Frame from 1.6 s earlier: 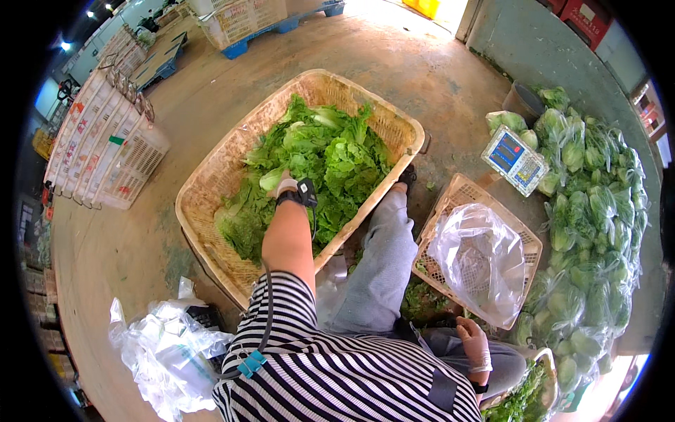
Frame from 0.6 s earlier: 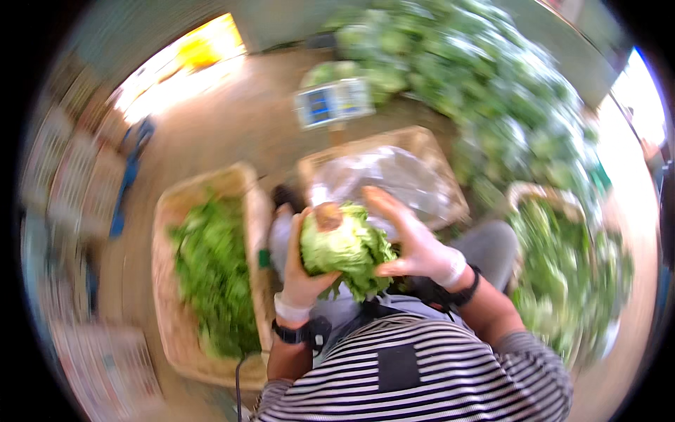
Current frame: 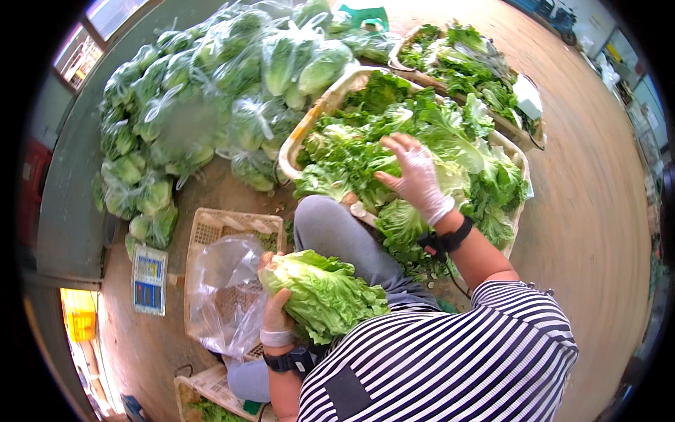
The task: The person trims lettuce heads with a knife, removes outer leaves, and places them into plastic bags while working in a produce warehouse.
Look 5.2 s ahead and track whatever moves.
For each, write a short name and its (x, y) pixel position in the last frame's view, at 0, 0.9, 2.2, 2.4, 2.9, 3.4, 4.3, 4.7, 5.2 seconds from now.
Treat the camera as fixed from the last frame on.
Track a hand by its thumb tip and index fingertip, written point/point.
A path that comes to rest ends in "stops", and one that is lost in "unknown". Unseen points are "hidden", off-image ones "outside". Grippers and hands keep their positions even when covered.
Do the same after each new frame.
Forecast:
green lettuce head: (322, 293) (325, 264) (368, 229) (372, 229) (347, 241) (308, 239) (297, 258) (259, 316) (236, 274)
knife with yellowish handle: hidden (403, 150) (382, 187) (383, 189) (410, 152) (407, 163) stops
clear plastic bag: (229, 295) (229, 295) (229, 295) (229, 295) (229, 295) (229, 295) (229, 295) (217, 296) (219, 305)
left hand: (289, 292)/(278, 258) (300, 252)/(287, 213) (382, 211)/(356, 186) (384, 212)/(357, 187) (327, 251)/(318, 193) (267, 230)/(276, 201) (219, 340)/(210, 365) (230, 336)/(221, 346) (225, 329)/(221, 329)
right hand: (381, 170)/(388, 140) (412, 157)/(414, 148) (400, 199)/(395, 176) (401, 200)/(398, 177) (417, 163)/(417, 149) (330, 268)/(312, 195) (318, 270)/(297, 259) (255, 294)/(251, 301) (235, 260)/(241, 267)

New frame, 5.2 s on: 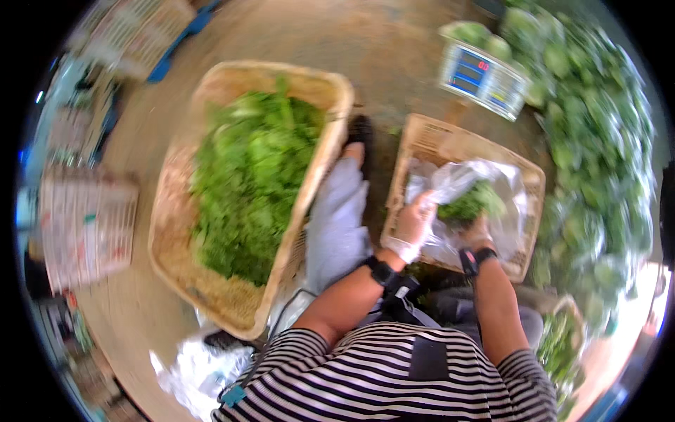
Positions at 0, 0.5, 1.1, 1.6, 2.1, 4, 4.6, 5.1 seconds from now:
green lettuce head: hidden (264, 170) (272, 143) (240, 129) (519, 306) (509, 386) (509, 393) (512, 393)
knife with yellowish handle: (529, 393) (529, 393) (529, 393) (529, 393) (529, 393) (527, 370) (534, 406) (523, 407)
left hand: (440, 208)/(432, 192) (280, 145)/(254, 143) (293, 147)/(271, 144) (207, 162)/(197, 145) (457, 265)/(472, 256) (521, 379)/(526, 364) (518, 388)/(525, 372) (526, 383)/(529, 371)
right hand: (484, 202)/(468, 199) (495, 240)/(482, 232) (492, 264)/(480, 257) (482, 273)/(471, 263) (547, 355)/(556, 309) (520, 389)/(524, 388) (522, 414)/(531, 418) outside/(515, 417)

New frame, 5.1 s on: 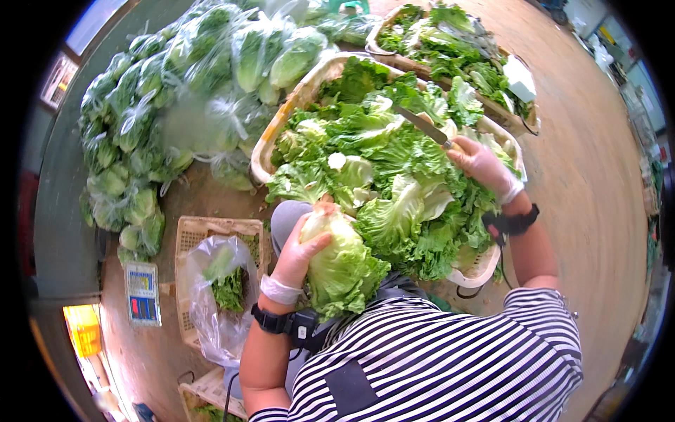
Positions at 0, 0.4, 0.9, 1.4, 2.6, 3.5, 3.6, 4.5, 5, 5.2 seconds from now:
green lettuce head: (340, 262) (352, 263) (362, 263) (342, 264) (313, 267) (248, 288) (238, 297) stops
knife with yellowish handle: (435, 134) (365, 215) (369, 216) (393, 153) (400, 161) stops
clear plastic bag: (221, 298) (221, 298) (221, 298) (221, 298) (221, 298) (209, 323) (224, 305) (223, 338) stops
left hand: (329, 232)/(331, 210) (352, 232)/(349, 217) (366, 232)/(359, 221) (351, 243)/(328, 212) (215, 338)/(201, 365) (205, 369)/(204, 361) (205, 368)/(201, 358) outside (272, 413)/(255, 414) (285, 402)/(260, 393)
right hand: (452, 152)/(449, 148) (386, 223)/(380, 207) (396, 224)/(389, 211) (392, 199)/(397, 146) (326, 236)/(305, 239) (243, 250)/(250, 250) (229, 241)/(233, 234) (291, 204)/(282, 187) (282, 183)/(281, 169) (278, 183)/(278, 169)

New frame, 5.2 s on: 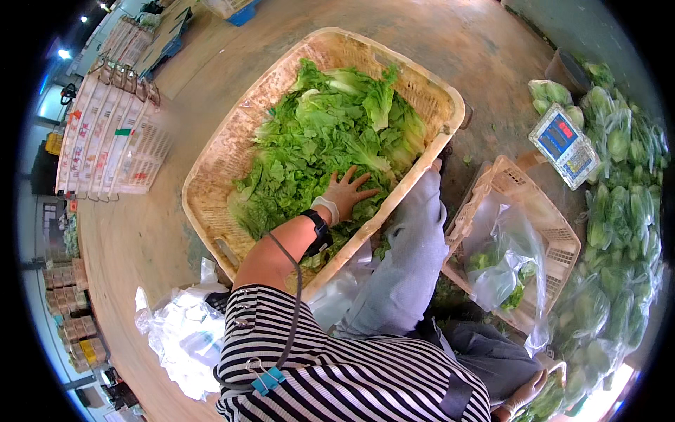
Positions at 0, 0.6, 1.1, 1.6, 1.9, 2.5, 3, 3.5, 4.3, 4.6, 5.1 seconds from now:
green lettuce head: (258, 206) (258, 206) (258, 206) (260, 209) (250, 207) (221, 269) (409, 278) (522, 373) (499, 417) outside outside
left hand: (350, 215)/(378, 191) (341, 206)/(348, 178) (230, 203)/(230, 202) (234, 194)/(230, 193) (241, 193)/(233, 200) (230, 209)/(215, 195) (299, 206)/(307, 167) (531, 400)/(574, 357) outside/(526, 413) outside outside
right hand: (542, 372)/(546, 368) (543, 371)/(547, 368) (549, 369)/(556, 364) (548, 363)/(552, 361) (550, 360)/(554, 357) (548, 359)/(553, 354) (538, 365)/(564, 354) (513, 399)/(520, 382) outside outside outside

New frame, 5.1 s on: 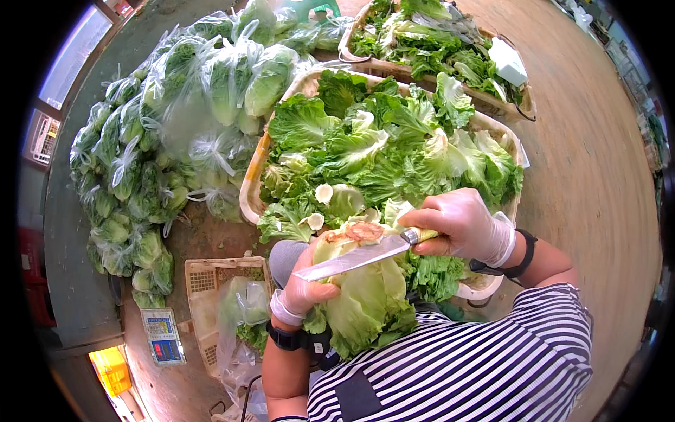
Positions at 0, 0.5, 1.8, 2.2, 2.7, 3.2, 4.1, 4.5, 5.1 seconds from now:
green lettuce head: (364, 290) (356, 282) (295, 307) (283, 327) (266, 340) (238, 350) (239, 365) hidden hidden
knife with yellowish handle: (374, 252) (390, 156) hidden (404, 211) hidden hidden hidden hidden hidden
clear plastic bag: (243, 327) (243, 327) (243, 327) (243, 327) (243, 327) (231, 362) (249, 338) (246, 338) (213, 351)
left hand: (337, 291)/(350, 230) (320, 264)/(331, 230) (252, 298)/(284, 272) (235, 321)/(266, 291) (251, 398)/(245, 411) (249, 395)/(245, 379) (279, 388)/(266, 389) (304, 400)/(301, 385) (220, 378)/(217, 369)
right hand: (412, 252)/(409, 221) (408, 191)/(403, 163) (347, 211)/(326, 184) (280, 310)/(265, 272) (266, 330)/(258, 328) (238, 347)/(231, 340) (260, 311)/(255, 300) (256, 316)/(270, 313) (215, 389)/(196, 383)

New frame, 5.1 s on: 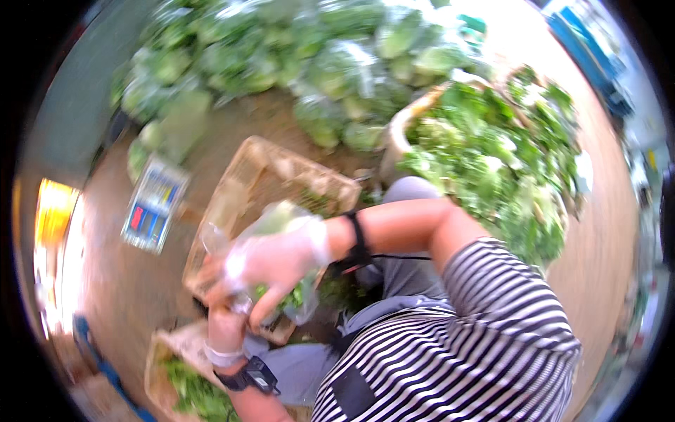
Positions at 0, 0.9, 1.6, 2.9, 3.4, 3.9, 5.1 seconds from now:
clear plastic bag: (276, 258) (273, 261) (289, 242) (274, 258) (266, 258) outside hidden
left hand: (239, 299)/(235, 285) (222, 290)/(233, 299) (289, 298)/(289, 308) (298, 298)/(291, 304) (224, 280)/(220, 276) (239, 263)/(232, 258) (297, 387)/(279, 372)
right hand: (255, 318)/(215, 295) (271, 224)/(274, 232) (289, 179)/(286, 183) (268, 186)/(271, 181) (247, 197)/(257, 227) unknown

